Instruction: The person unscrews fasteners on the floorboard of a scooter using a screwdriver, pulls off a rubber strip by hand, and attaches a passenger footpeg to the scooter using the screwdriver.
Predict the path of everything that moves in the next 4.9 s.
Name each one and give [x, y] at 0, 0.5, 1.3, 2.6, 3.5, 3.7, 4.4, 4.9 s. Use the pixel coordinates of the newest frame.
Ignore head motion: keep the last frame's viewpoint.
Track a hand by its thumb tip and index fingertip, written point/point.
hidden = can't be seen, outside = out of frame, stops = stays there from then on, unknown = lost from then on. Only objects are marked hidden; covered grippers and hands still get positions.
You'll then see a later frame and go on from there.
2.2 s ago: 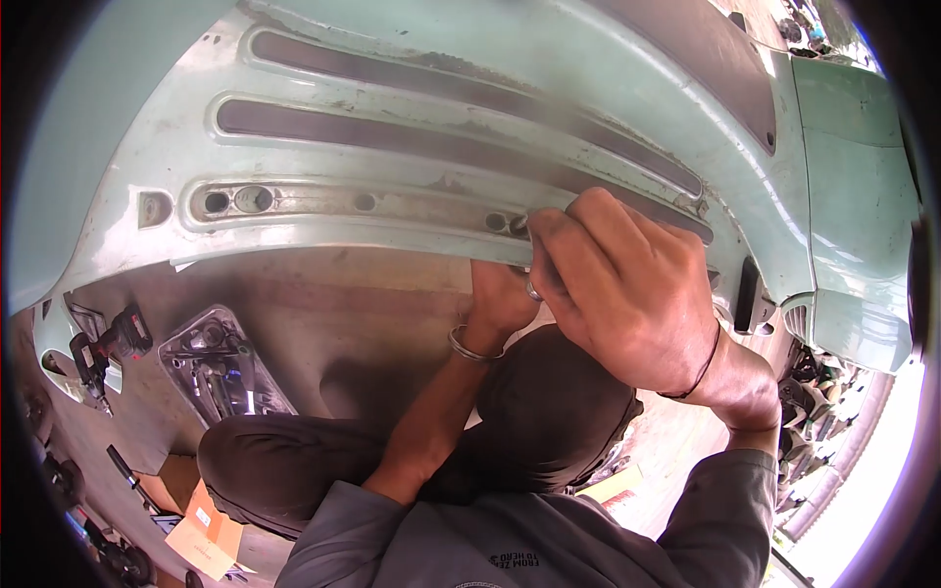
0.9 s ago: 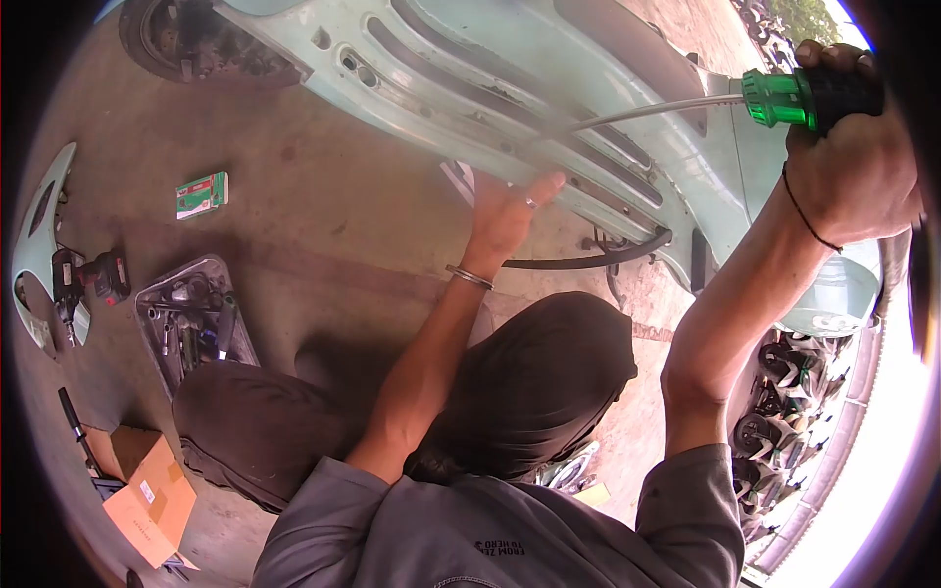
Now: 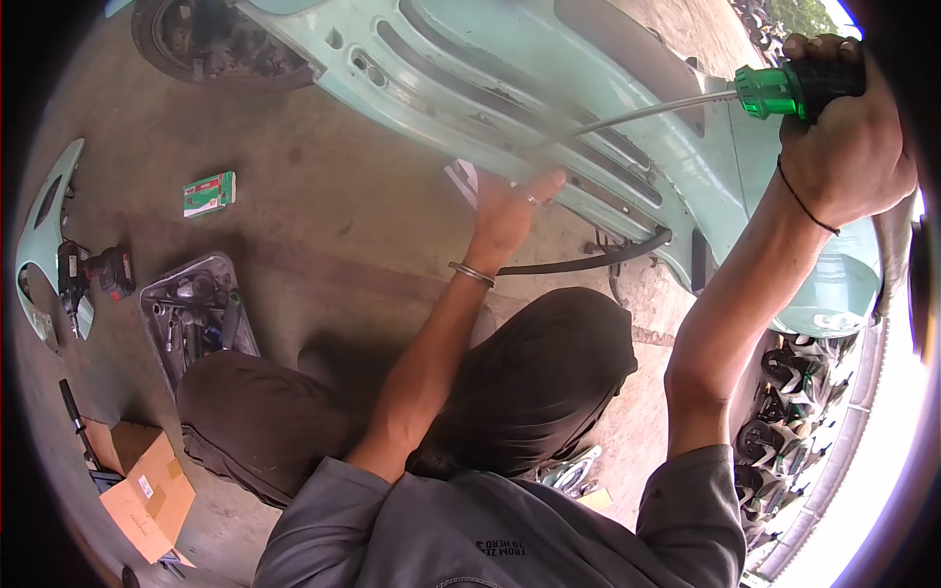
green and black handled screwdriver: [757, 91] [758, 89] [756, 80] [739, 66] [742, 67] [742, 77] [737, 84] [755, 126]
left hand: [562, 176]/[536, 130] [560, 178]/[534, 124] [557, 174]/[534, 127] [559, 178]/[535, 129] [555, 177]/[528, 129] [554, 177]/[513, 124] [550, 173]/[526, 127] [556, 176]/[539, 128]

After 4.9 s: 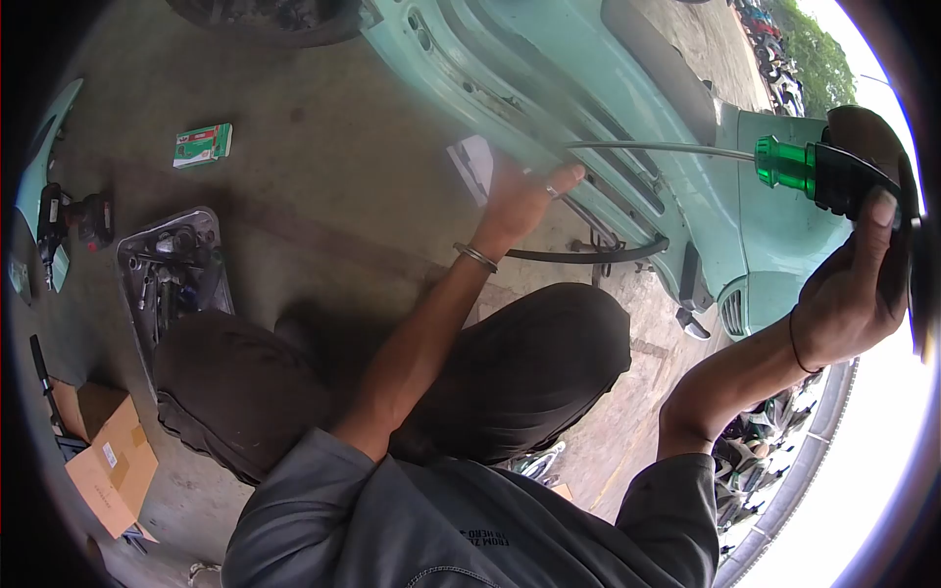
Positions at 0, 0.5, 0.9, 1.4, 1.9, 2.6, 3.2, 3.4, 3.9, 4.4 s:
green and black handled screwdriver: [776, 162] [777, 145] [770, 136] [768, 142] [777, 131] [772, 177] [771, 143] [769, 124] [764, 123] [782, 145]

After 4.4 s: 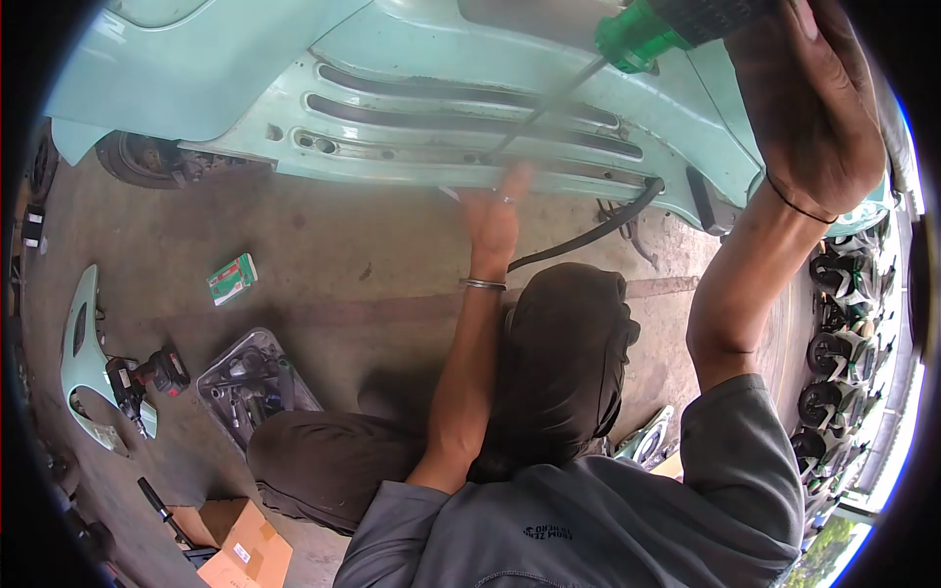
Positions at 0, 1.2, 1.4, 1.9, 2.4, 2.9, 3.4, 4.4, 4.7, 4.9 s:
green and black handled screwdriver: [629, 38] [603, 17] [566, 9] [531, 6] [879, 128] [829, 194] [818, 205] [802, 203] stops
long dark rubber strip: [579, 241] [579, 241] [579, 241] [579, 241] [579, 241] [605, 229] [606, 143] [531, 94] [507, 130] [522, 115]
left hand: [522, 168]/[490, 138] [522, 168]/[498, 146] [523, 167]/[502, 147] [532, 170]/[497, 135] [513, 161]/[480, 141] [621, 236]/[584, 221] [640, 151]/[639, 126] [657, 127]/[661, 97] [636, 135]/[634, 109] [657, 130]/[649, 103]

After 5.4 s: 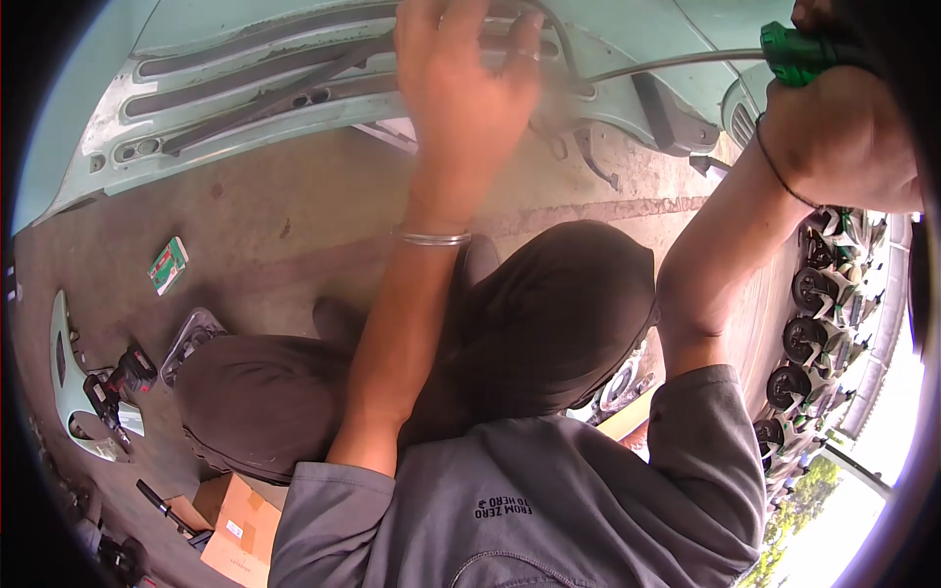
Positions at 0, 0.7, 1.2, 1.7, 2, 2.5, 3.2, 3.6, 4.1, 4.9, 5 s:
green and black handled screwdriver: [782, 54] [646, 51] [772, 5] [774, 1] outside [789, 26] [794, 35] [781, 19] [783, 22] [783, 28] [784, 31]
left hand: [557, 26]/outside [566, 118]/[545, 87] [604, 107]/[577, 79] [602, 105]/[576, 83] [604, 109]/[575, 79] [598, 108]/[575, 83] [593, 96]/[581, 85] [597, 112]/[579, 91] [601, 109]/[579, 83] [597, 106]/[572, 79] [599, 102]/[589, 96]

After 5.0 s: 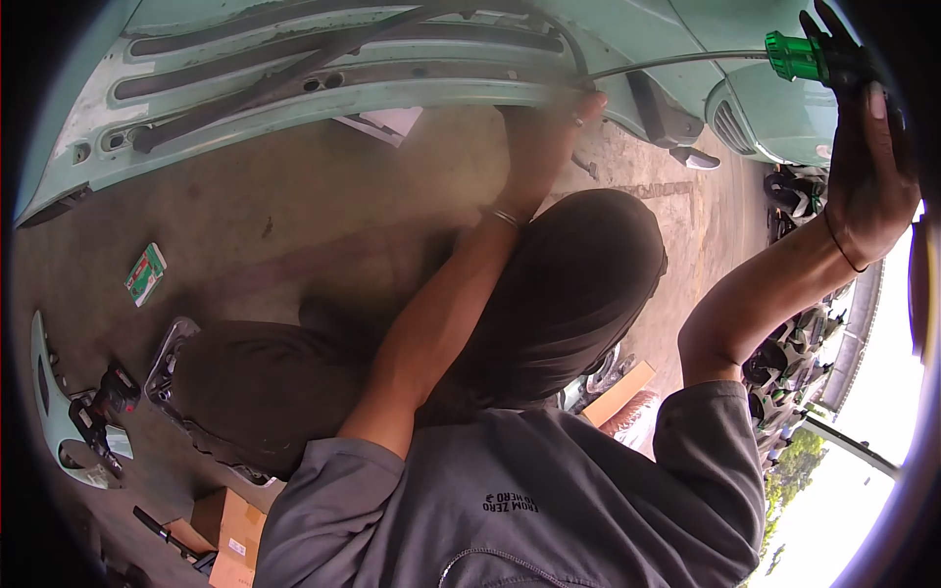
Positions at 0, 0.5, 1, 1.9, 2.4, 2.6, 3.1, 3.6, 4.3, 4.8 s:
green and black handled screwdriver: [787, 56] [782, 43] [770, 17] [780, 34] outside outside [876, 129] [761, 154] [755, 141] [761, 133]
left hand: [601, 98]/[589, 92] [602, 97]/[589, 82] [606, 104]/[585, 87] [595, 101]/[577, 86] [601, 103]/[581, 87] [604, 110]/[586, 97] [602, 105]/[564, 82] [660, 125]/[630, 105] [666, 97]/[658, 103] [664, 97]/[660, 108]

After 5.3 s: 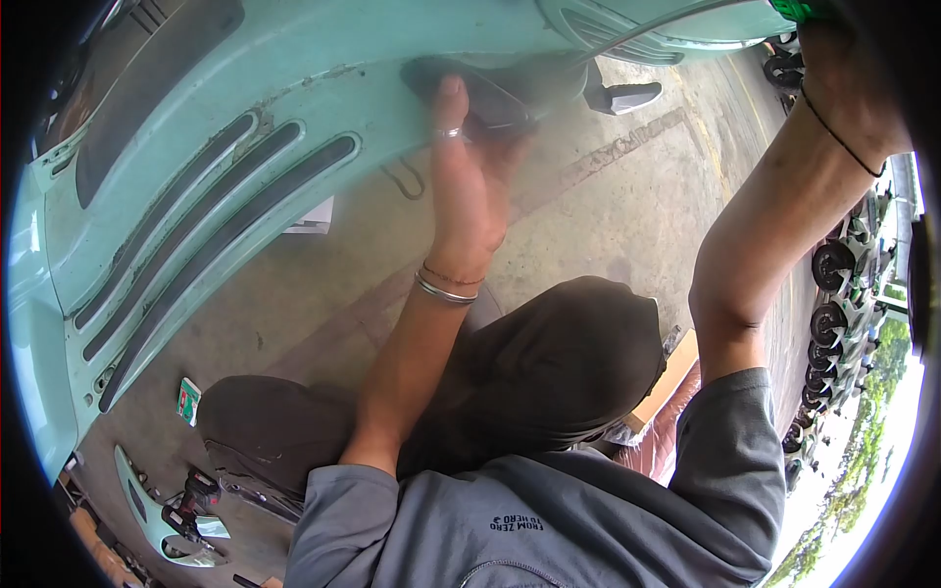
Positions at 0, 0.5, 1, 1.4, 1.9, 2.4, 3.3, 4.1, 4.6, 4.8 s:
green and black handled screwdriver: [669, 18] [640, 40] [635, 53] [613, 61] [605, 63] [604, 63] [596, 57] [592, 46] [617, 44] [614, 44]
left hand: [449, 81]/[497, 82] [571, 136]/[561, 187] [553, 120]/[549, 74] [552, 122]/[547, 81] [541, 121]/[543, 83] [541, 116]/[545, 83] stops

